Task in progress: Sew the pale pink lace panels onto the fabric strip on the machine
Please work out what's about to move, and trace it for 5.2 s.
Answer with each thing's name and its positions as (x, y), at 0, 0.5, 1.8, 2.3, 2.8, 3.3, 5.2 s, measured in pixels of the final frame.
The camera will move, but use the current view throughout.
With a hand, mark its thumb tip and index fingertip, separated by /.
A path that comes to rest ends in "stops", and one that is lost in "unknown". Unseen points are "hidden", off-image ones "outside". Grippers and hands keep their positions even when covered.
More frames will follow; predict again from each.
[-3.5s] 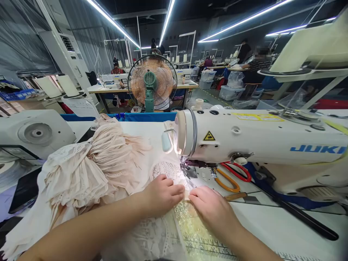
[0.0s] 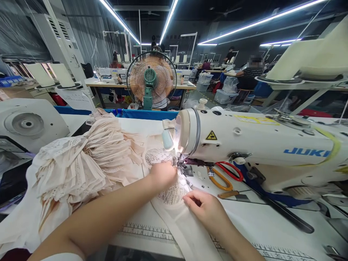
pale pink lace panel with fabric band: (171, 193) (171, 186) (171, 166) (168, 164) (168, 161) (167, 156) hidden
left hand: (171, 179)/(173, 174) (173, 207)/(168, 170) (165, 170)/(168, 152) (183, 237)/(187, 211) (176, 205)/(182, 196) (175, 181)/(178, 181) unknown
right hand: (185, 195)/(186, 207) (194, 204)/(184, 199) (194, 200)/(185, 190) (210, 231)/(195, 227) (205, 213)/(192, 211) (196, 200)/(183, 191) (187, 196)/(182, 186)

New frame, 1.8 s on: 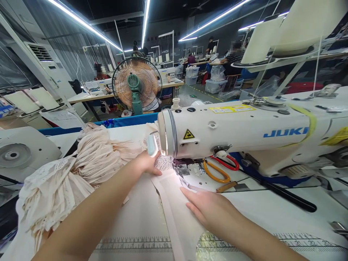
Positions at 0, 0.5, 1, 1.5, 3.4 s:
pale pink lace panel with fabric band: (165, 170) (162, 168) (161, 166) (159, 161) hidden
left hand: (160, 175)/(161, 155) (185, 244)/(187, 214) (174, 211)/(179, 199) (170, 185)/(174, 184) unknown
right hand: (191, 202)/(182, 193) (212, 233)/(196, 231) (205, 214)/(192, 214) (194, 202)/(181, 194) (185, 199)/(179, 189)

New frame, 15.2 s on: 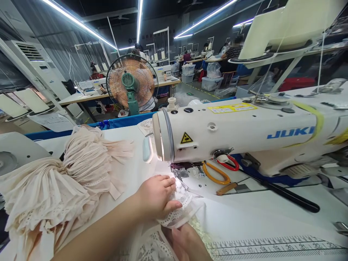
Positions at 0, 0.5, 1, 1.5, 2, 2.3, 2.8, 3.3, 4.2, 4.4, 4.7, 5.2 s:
pale pink lace panel with fabric band: (170, 216) (170, 213) (152, 220) (154, 202) (155, 207) (150, 205) (147, 195) (151, 192) (163, 206) (164, 205) (164, 203) (163, 199)
left hand: (180, 206)/(177, 187) (184, 212)/(175, 187) (159, 202)/(173, 196) (174, 226)/(182, 209) (169, 200)/(177, 196) (165, 189)/(173, 187) (162, 175)/(170, 173) (161, 194)/(159, 195) (161, 191)/(165, 182) (160, 190)/(165, 180) (162, 183)/(167, 175) (160, 183)/(167, 172)
right hand: (167, 227)/(151, 208) (171, 227)/(152, 208) (199, 207)/(184, 192) (187, 206)/(184, 210) (189, 204)/(180, 205) (191, 205)/(179, 203) (192, 204)/(179, 203) (192, 205)/(180, 204) (177, 218)/(173, 199) (177, 214)/(175, 196) (176, 207)/(174, 192) (175, 201)/(173, 187)

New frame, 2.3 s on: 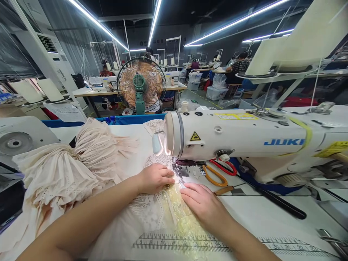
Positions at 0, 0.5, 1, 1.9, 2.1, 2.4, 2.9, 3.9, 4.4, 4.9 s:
pale pink lace panel with fabric band: (152, 196) (150, 187) (154, 185) (164, 199) (165, 198) (165, 196) (164, 193) (164, 180) (164, 169) (164, 166)
left hand: (167, 183)/(175, 183) (165, 171)/(172, 170) (163, 187)/(162, 188) (163, 185)/(167, 178) (162, 184)/(167, 176) (165, 179)/(169, 172) (163, 178)/(169, 169) (159, 198)/(160, 165) (157, 180)/(161, 155) (158, 174)/(160, 152)
right hand: (191, 199)/(180, 197) (192, 199)/(180, 197) (192, 199)/(181, 197) (177, 209)/(174, 194) (177, 206)/(176, 191) (176, 200)/(175, 187) (176, 194)/(174, 183) (185, 199)/(177, 188) (181, 191)/(176, 176) (196, 207)/(181, 200)

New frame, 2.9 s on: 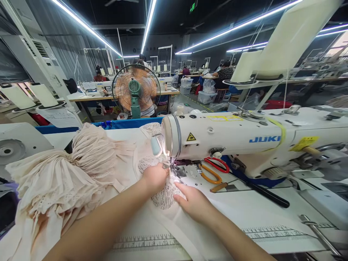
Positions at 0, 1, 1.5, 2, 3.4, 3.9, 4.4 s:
pale pink lace panel with fabric band: (164, 194) (163, 182) (163, 171) (162, 168) stops
left hand: (162, 180)/(167, 171) (160, 200)/(159, 167) (157, 182)/(159, 157) (158, 176)/(158, 155) (175, 214)/(179, 194) (172, 192)/(174, 191) (174, 199)/(173, 195)
right hand: (176, 194)/(173, 184) (184, 198)/(177, 188) (180, 190)/(175, 176) (195, 205)/(181, 200) (204, 217)/(188, 209) (194, 204)/(179, 193) (193, 205)/(176, 185)

